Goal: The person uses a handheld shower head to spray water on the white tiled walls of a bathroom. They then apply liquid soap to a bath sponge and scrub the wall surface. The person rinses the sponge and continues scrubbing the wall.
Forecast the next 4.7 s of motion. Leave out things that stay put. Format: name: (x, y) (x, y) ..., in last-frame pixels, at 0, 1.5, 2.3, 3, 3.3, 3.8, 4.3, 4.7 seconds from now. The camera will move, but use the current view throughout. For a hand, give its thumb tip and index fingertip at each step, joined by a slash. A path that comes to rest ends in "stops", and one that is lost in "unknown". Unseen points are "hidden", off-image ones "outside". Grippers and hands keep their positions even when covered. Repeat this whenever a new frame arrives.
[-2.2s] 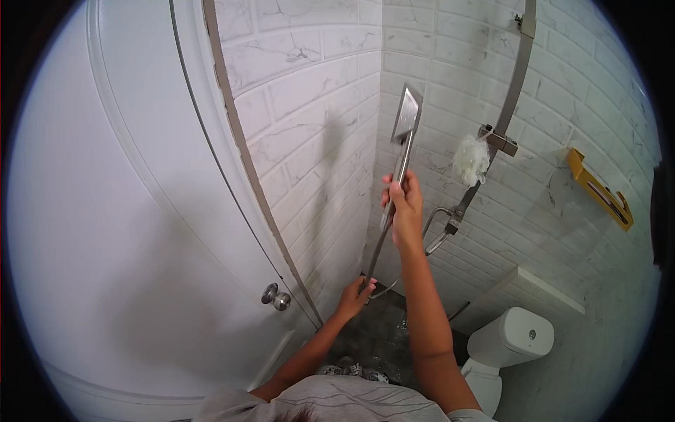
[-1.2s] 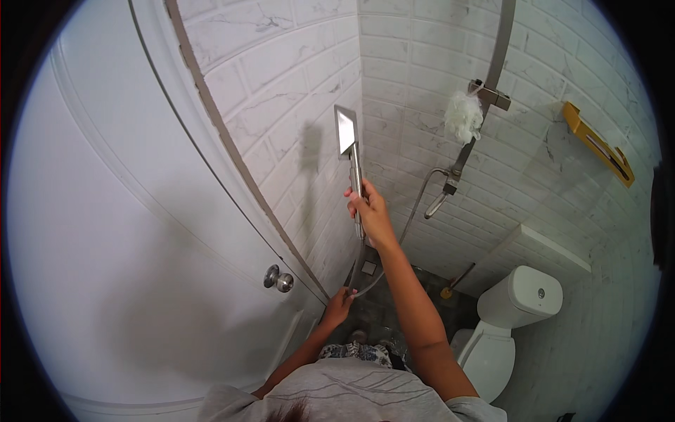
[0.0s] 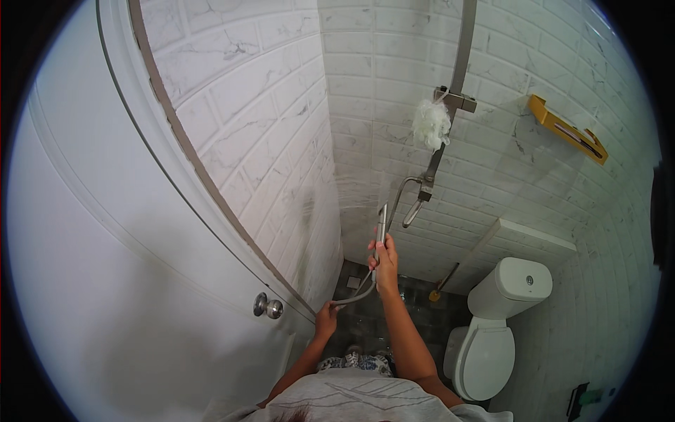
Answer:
chrome handheld shower head with hose: (382, 230) (419, 108) (425, 110) (459, 208) (462, 233) (481, 258) (505, 208) (526, 199)
left hand: (338, 307)/(334, 304) (336, 277)/(332, 274) (330, 286)/(328, 285) (332, 291)/(330, 291) (332, 294)/(327, 291) (348, 290)/(345, 286) (374, 287)/(371, 283) (396, 278)/(392, 276)
right hand: (380, 242)/(377, 231) (403, 123)/(404, 110) (402, 126)/(403, 119) (440, 221)/(444, 213) (444, 242)/(450, 235) (462, 264)/(468, 258) (492, 222)/(497, 209) (516, 205)/(520, 195)

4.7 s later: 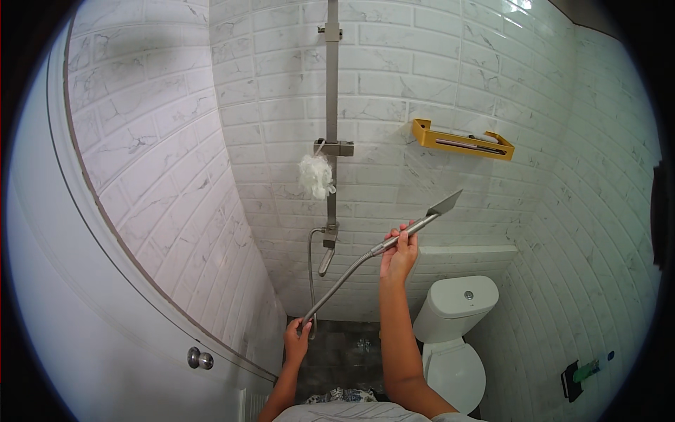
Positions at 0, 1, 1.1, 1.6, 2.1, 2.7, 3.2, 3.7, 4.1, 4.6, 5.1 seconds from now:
chrome handheld shower head with hose: (421, 223) (445, 296) (452, 291) (494, 261) (500, 304) (447, 312) (469, 299) (522, 274) (535, 248) (556, 261) (537, 285)
left hand: (309, 323)/(307, 321) (322, 338)/(317, 336) (328, 337)/(323, 335) (366, 325)/(361, 323) (356, 334)/(352, 330) (319, 331)/(317, 327) (331, 331)/(330, 326) (377, 320)/(375, 316) (407, 313)/(403, 309) (415, 318)/(412, 313) (408, 307)/(405, 303)
right hand: (404, 231)/(412, 221) (432, 301)/(435, 297) (442, 296)/(444, 289) (487, 264)/(489, 257) (490, 302)/(493, 300) (431, 318)/(439, 313) (454, 306)/(464, 300) (508, 275)/(514, 271) (526, 250)/(531, 246) (546, 261)/(551, 258) (524, 289)/(530, 286)

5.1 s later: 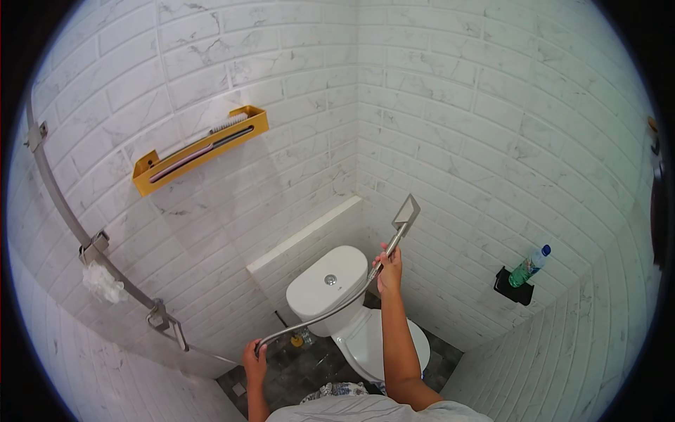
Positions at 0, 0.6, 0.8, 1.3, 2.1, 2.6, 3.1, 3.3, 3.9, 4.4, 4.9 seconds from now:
chrome handheld shower head with hose: (395, 239) (481, 165) (492, 192) (466, 279) (548, 227) (498, 319) (530, 327) (572, 306) (531, 370) (511, 403) outside
left hand: (265, 345)/(261, 342) (308, 314)/(304, 312) (312, 316)/(308, 312) (300, 330)/(297, 326) (337, 315)/(339, 308) (318, 337)/(320, 331) (329, 332)/(333, 325) (351, 325)/(356, 317) (347, 348)/(350, 340) (330, 370)/(334, 363) (331, 389)/(337, 383)
right hand: (382, 252)/(388, 243) (460, 174)/(471, 164) (473, 198)/(483, 189) (450, 283)/(459, 277) (530, 231)/(540, 223) (482, 322)/(493, 317) (510, 324)/(521, 320) (554, 300)/(564, 295) (521, 356)/(531, 358) (499, 390)/(512, 390) (496, 418)/(510, 417)

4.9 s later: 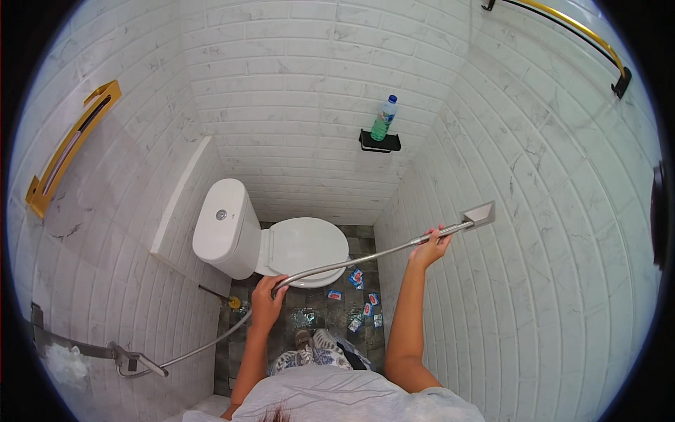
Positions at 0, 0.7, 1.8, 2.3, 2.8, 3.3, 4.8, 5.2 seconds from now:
chrome handheld shower head with hose: (450, 230) (464, 262) (477, 325) (469, 329) (479, 296) (534, 316) outside (569, 362)
left hand: (286, 287)/(285, 277) (315, 305)/(317, 296) (324, 318)/(329, 310) (326, 318)/(330, 310) (324, 316)/(328, 306) (341, 339)/(349, 328) (355, 361)/(364, 355) (354, 354)/(365, 344)
right hand: (435, 231)/(448, 226) (444, 267)/(459, 261) (454, 325)/(471, 321) (446, 327)/(462, 324) (457, 299)/(472, 292) (513, 308)/(528, 309) (470, 409)/(476, 416) (551, 358)/(566, 354)

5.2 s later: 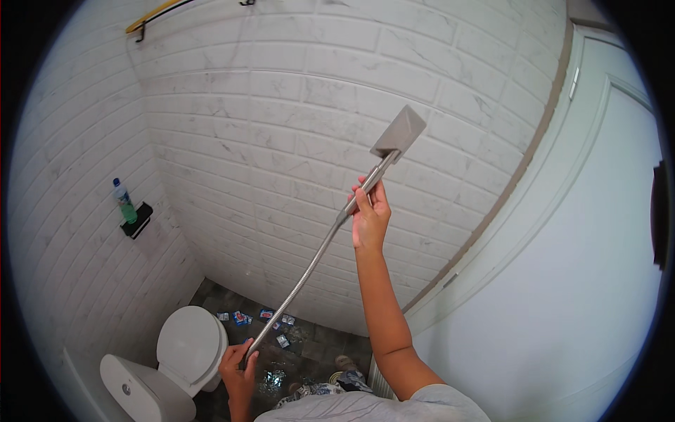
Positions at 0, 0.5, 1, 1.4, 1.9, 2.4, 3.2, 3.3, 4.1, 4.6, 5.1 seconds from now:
chrome handheld shower head with hose: (377, 174) (411, 205) (371, 190) (326, 236) (318, 245) (293, 175) (230, 184) (215, 147) (200, 216) (179, 195) (145, 195)
left hand: (257, 355)/(251, 342) (262, 351)/(256, 337) (258, 355)/(251, 344) (234, 368)/(225, 359) (228, 367)/(221, 358) (209, 351)/(199, 340) (197, 337)/(188, 332) (188, 327)/(178, 322) (196, 349)/(186, 345) (182, 340)/(172, 336) (180, 355)/(169, 352)
right hand: (362, 190)/(374, 174) (395, 203)/(410, 198) (354, 200)/(368, 189) (315, 246)/(327, 234) (311, 256)/(317, 244) (286, 181)/(299, 165) (224, 200)/(229, 189) (206, 163)/(213, 151) (197, 233)/(202, 221) (177, 210)/(181, 200) (145, 214)/(145, 200)

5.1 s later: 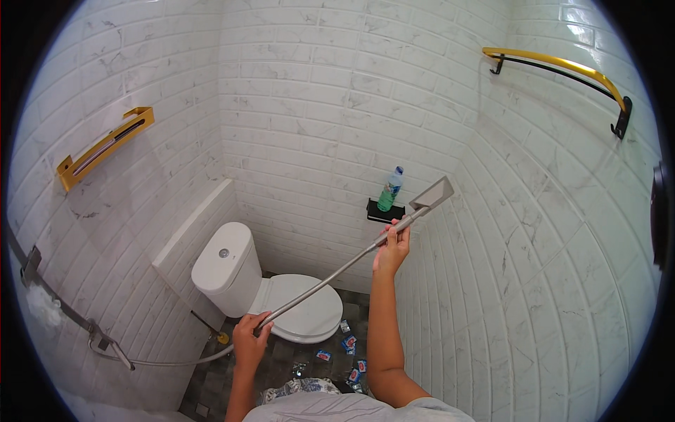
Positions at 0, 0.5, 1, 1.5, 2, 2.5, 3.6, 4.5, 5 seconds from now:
chrome handheld shower head with hose: (409, 219) (406, 275) (383, 281) (326, 299) (375, 302) (292, 262) (312, 176) (207, 211) (240, 209)
left hand: (271, 325)/(269, 314) (277, 341)/(275, 331) (270, 337)/(266, 329) (246, 357)/(241, 350) (274, 349)/(270, 342) (234, 350)/(229, 344) (215, 357)/(210, 348) (163, 387)/(158, 384) (179, 386)/(173, 383)
right hand: (393, 229)/(405, 218) (392, 279)/(401, 273) (372, 288)/(377, 281) (322, 310)/(323, 305) (366, 307)/(371, 302) (296, 277)/(293, 267) (304, 178)/(306, 172) (201, 222)/(203, 213) (236, 215)/(237, 212)

